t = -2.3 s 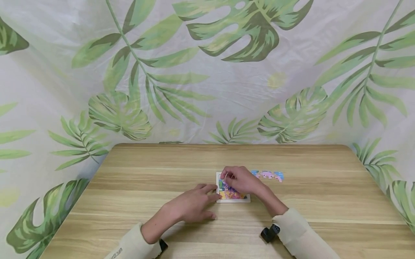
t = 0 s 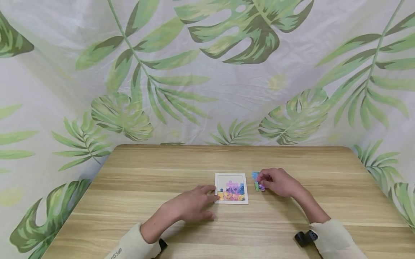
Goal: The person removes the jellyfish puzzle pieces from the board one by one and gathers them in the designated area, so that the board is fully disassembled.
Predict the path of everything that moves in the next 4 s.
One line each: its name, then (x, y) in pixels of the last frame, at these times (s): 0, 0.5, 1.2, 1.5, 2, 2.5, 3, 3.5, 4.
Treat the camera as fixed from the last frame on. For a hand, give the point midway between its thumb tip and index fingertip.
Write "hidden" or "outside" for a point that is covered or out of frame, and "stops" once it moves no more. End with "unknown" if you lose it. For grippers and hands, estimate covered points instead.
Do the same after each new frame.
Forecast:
right hand: (251, 182) (251, 185) (249, 183) (240, 180) (229, 182) (225, 185) stops

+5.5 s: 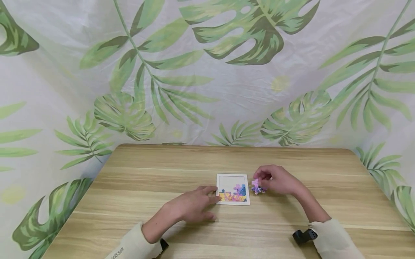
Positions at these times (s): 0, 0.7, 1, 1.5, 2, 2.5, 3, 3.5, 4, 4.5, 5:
pink and purple jigsaw piece: (257, 186) (274, 188) stops
right hand: (249, 181) (265, 182) (264, 183) (264, 185) (264, 185) (264, 185) (259, 183) (244, 182) (237, 184) stops

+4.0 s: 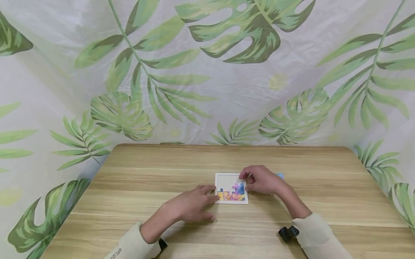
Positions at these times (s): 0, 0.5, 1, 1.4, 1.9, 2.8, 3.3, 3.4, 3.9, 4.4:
pink and blue jigsaw piece: (239, 189) (239, 189) (238, 188) (239, 186) (248, 185) (275, 186) (282, 189) stops
right hand: (235, 183) (233, 187) (232, 184) (233, 180) (240, 180) (267, 181) (271, 184) (271, 184) (271, 184) (273, 188)

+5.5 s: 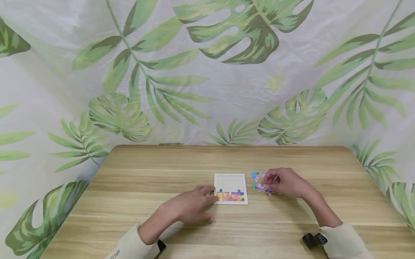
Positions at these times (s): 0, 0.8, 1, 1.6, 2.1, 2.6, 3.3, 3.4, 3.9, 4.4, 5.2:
yellow corner jigsaw piece: (220, 196) (220, 196) (220, 196) (220, 196) (220, 196) (221, 195) (222, 195) (223, 196) (230, 197) (239, 196) (259, 200)
thin white toothpick: hidden (238, 188) (232, 190) hidden hidden hidden (225, 184) (227, 184) (233, 185) (242, 185) hidden
right hand: (257, 185) (233, 189) (225, 191) (219, 193) (217, 193) (216, 192) (216, 189) (217, 189) (223, 190) (233, 190) (251, 192)

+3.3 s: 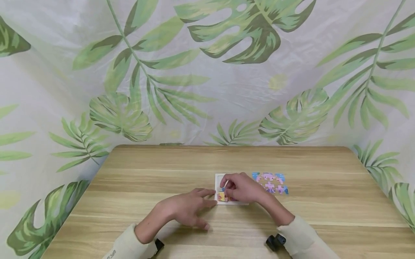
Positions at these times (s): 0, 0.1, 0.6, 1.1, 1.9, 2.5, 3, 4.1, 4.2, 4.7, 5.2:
yellow corner jigsaw piece: (222, 196) (224, 196) (230, 197) (240, 196) (261, 200) stops
thin white toothpick: (226, 184) (227, 184) (234, 186) (243, 186) hidden hidden hidden (245, 187) (243, 186) hidden hidden
right hand: (217, 189) (218, 189) (224, 191) (234, 190) (252, 193) (251, 194) (253, 197) (233, 192) (231, 192) (224, 194) (225, 195)

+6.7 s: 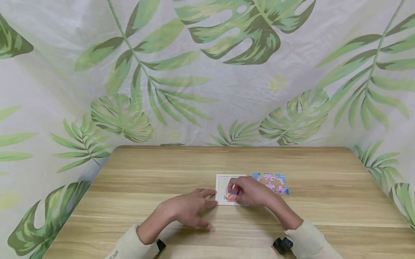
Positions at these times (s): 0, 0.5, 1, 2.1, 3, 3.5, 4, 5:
orange and pink jigsaw piece: (231, 197) (232, 196) (241, 197) (271, 200) stops
thin white toothpick: (233, 188) (235, 186) (244, 188) hidden hidden hidden hidden hidden
right hand: (225, 194) (226, 190) (235, 192) (262, 194) (265, 197) (265, 199) (266, 197) (245, 193)

